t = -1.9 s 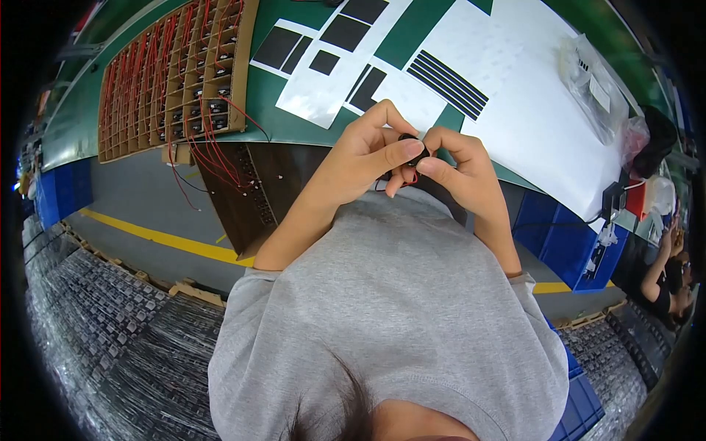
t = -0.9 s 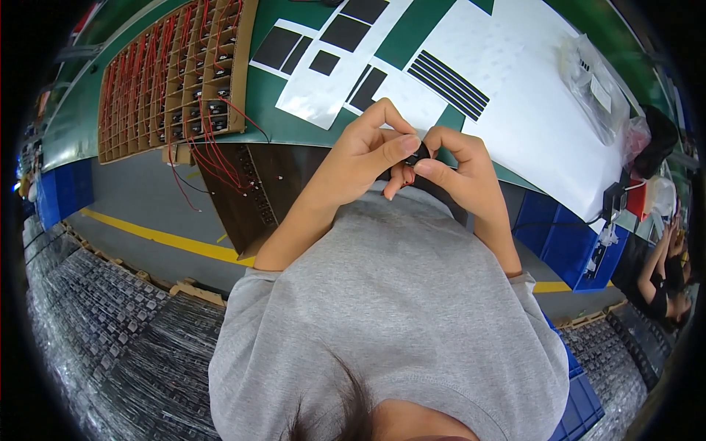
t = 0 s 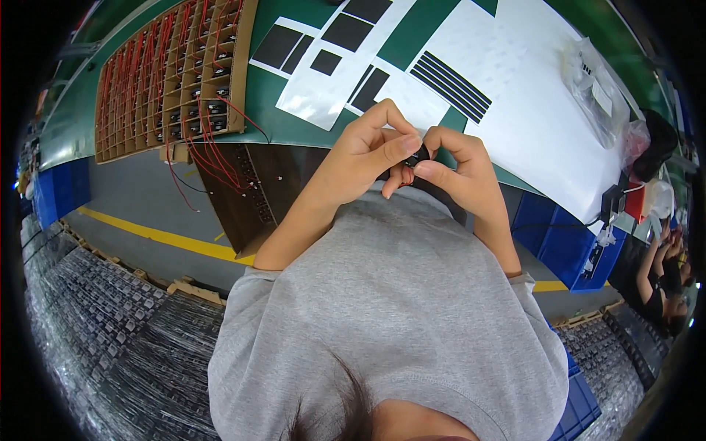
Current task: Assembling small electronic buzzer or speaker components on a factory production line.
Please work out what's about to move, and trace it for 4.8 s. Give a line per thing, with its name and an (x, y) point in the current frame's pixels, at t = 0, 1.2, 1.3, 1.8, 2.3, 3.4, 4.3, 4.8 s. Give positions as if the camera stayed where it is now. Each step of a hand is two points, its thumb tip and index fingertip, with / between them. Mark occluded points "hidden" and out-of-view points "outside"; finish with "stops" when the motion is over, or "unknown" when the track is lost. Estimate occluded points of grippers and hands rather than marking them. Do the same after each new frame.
left hand: (414, 138)/(406, 144) (421, 143)/(415, 140) (423, 146)/(416, 140) (421, 137)/(421, 142) (416, 130)/(413, 135) (416, 130)/(422, 141) stops
right hand: (411, 170)/(431, 166) (413, 167)/(426, 163) (412, 167)/(426, 162) (411, 165)/(427, 152) (411, 162)/(427, 142) stops

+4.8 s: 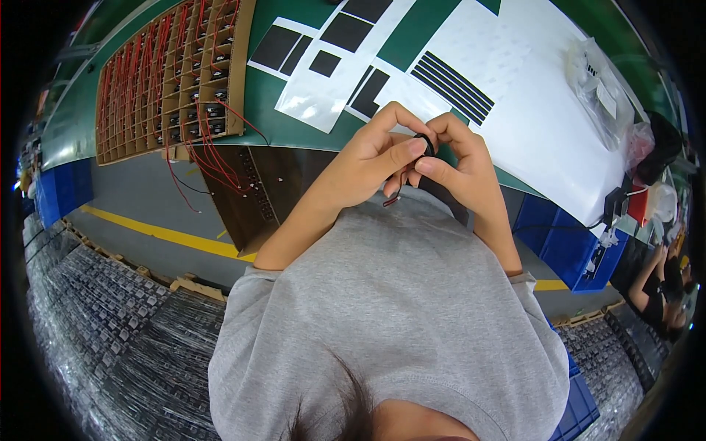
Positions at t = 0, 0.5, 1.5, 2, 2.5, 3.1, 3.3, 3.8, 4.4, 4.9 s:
round black speaker with red wire: (422, 147) (422, 147) (427, 154) (419, 151) (414, 151) (395, 153) (377, 155) (333, 140) (323, 94) (329, 72)
left hand: (421, 141)/(423, 139) (418, 133)/(424, 137) (413, 140)/(429, 132) (406, 125)/(415, 120) (410, 125)/(411, 121) (401, 114)/(416, 118) (385, 119)/(402, 125) (356, 150)/(347, 131) (317, 77)/(338, 93) (319, 61)/(332, 61)
right hand: (415, 164)/(422, 143) (415, 165)/(424, 143) (414, 184)/(421, 135) (410, 180)/(414, 136) (403, 175)/(411, 134) (391, 180)/(397, 137) (396, 170)/(394, 142) (332, 60)/(330, 49) (337, 56)/(340, 46) (339, 54)/(342, 45)

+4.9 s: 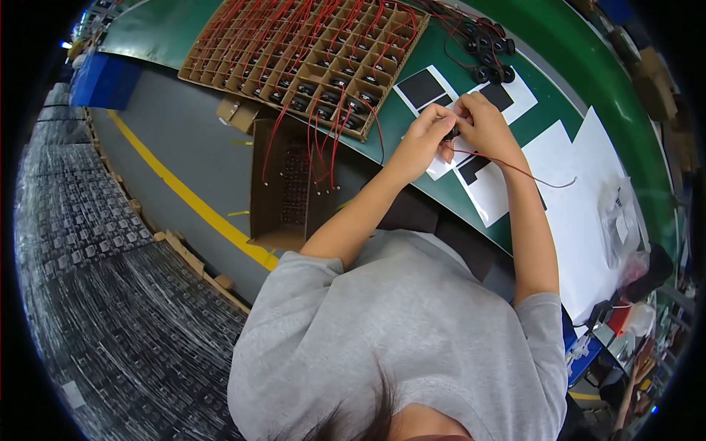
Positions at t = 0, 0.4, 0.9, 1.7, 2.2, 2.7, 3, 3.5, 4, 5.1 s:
round black speaker with red wire: (450, 131) (451, 128) (446, 125) (447, 134) (321, 126) (312, 66) (311, 66) hidden hidden (324, 73)
left hand: (448, 119)/(455, 124) (447, 115)/(451, 119) (436, 108)/(441, 119) (443, 116)/(444, 124) (308, 129)/(318, 109) (315, 68)/(300, 61) (315, 74)/(304, 65) (372, 56)/(361, 46) (355, 20)/(350, 25) (455, 159)/(464, 140)
right hand: (458, 120)/(463, 114) (460, 112)/(463, 111) (464, 125)/(457, 123) (457, 127)/(462, 119) (510, 166)/(505, 164) (497, 172)/(493, 173) (499, 171)/(495, 172) (499, 171)/(495, 172) (501, 173)/(502, 167) (463, 180)/(475, 175)

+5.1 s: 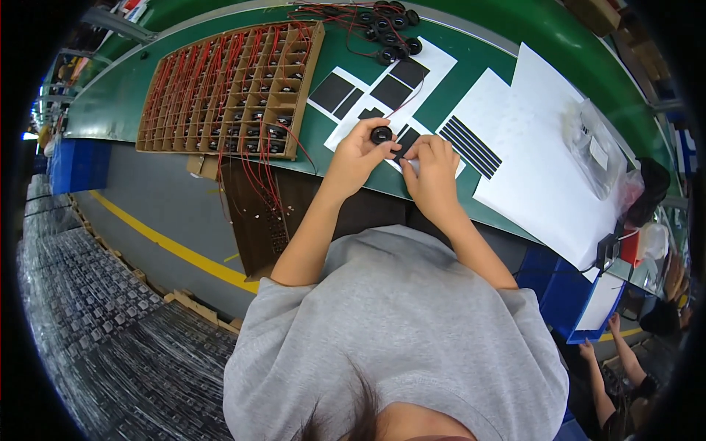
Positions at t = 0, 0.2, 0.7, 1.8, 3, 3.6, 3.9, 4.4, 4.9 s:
round black speaker with red wire: (381, 136) (382, 132) (406, 158) (412, 164) (413, 167) (418, 177) (414, 153) (447, 129) (443, 123)
short black foam pad: (399, 157) (404, 159) (421, 160) (398, 153) (399, 154) hidden hidden hidden hidden
left hand: (388, 147)/(391, 125) (385, 136)/(383, 127) (395, 157)/(404, 143) (401, 170)/(412, 147) (400, 168)/(416, 150) (409, 178)/(414, 162) (410, 161)/(413, 139) (450, 130)/(446, 120) (450, 123)/(444, 115)
right hand: (406, 164)/(413, 155) (409, 157)/(416, 152) (433, 157)/(429, 153) (432, 161)/(423, 155) (432, 165)/(431, 169) (431, 177)/(443, 162) (479, 128)/(488, 108) (457, 137)/(457, 122) (461, 127)/(462, 117)

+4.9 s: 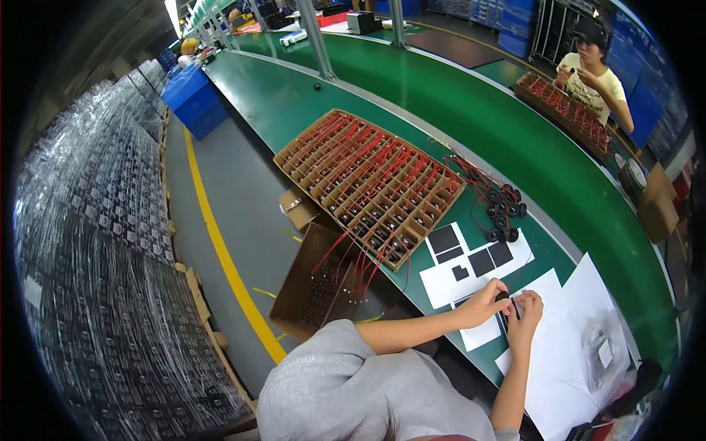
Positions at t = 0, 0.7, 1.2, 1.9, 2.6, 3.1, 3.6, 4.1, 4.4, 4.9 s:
round black speaker with red wire: (502, 299) (501, 297) (503, 299) (483, 311) (475, 348) (474, 348) (473, 343) (475, 347) stops
long black foam strip: hidden (512, 314) (552, 331) (519, 350) (483, 355) (479, 353) (480, 354) (480, 355) (482, 356) (485, 351)
left hand: (507, 301)/(505, 293) (507, 298)/(503, 292) (510, 303)/(506, 294) (482, 320)/(499, 300) (479, 336)/(479, 340) (482, 336)/(476, 340) (481, 348)/(476, 342) (479, 354)/(479, 345) (481, 346)/(485, 344) (479, 334)/(486, 347)
right hand: (511, 306)/(516, 299) (518, 306)/(524, 297) (579, 331)/(577, 327) (521, 351)/(535, 329) (486, 358)/(487, 355) (482, 353)/(484, 353) (478, 352)/(488, 348) (481, 358)/(483, 362) (479, 363)/(483, 369) (481, 357)/(483, 360)

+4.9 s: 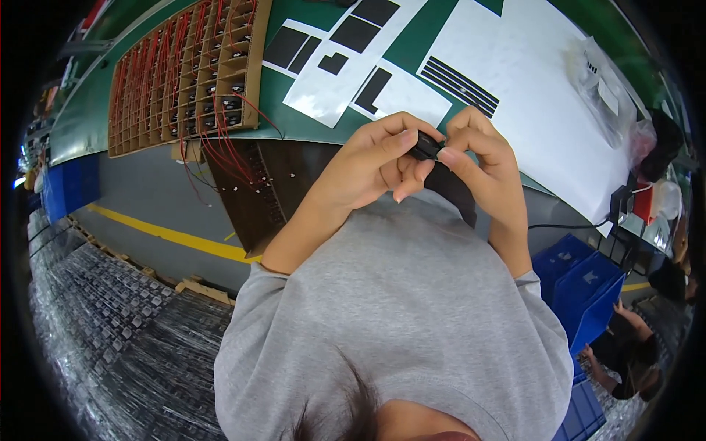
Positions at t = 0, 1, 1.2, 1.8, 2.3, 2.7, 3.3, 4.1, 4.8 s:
long black foam strip: (440, 148) (427, 147) (423, 141) (426, 139) (426, 140) (426, 144) (427, 148) (424, 138) (420, 135)
left hand: (410, 129)/(437, 140) (417, 131)/(412, 135) (402, 120)/(404, 128) (415, 124)/(410, 128) (406, 119)/(415, 134) (428, 132)/(422, 140) (415, 124)/(416, 141) (413, 121)/(422, 133) (403, 116)/(420, 127)
right hand: (439, 158)/(447, 159) (423, 163)/(440, 165) (428, 156)/(440, 158) (428, 153)/(437, 156) (432, 153)/(444, 158) (426, 159)/(437, 162) (432, 161)/(441, 164) (424, 152)/(438, 154) (427, 151)/(438, 155)

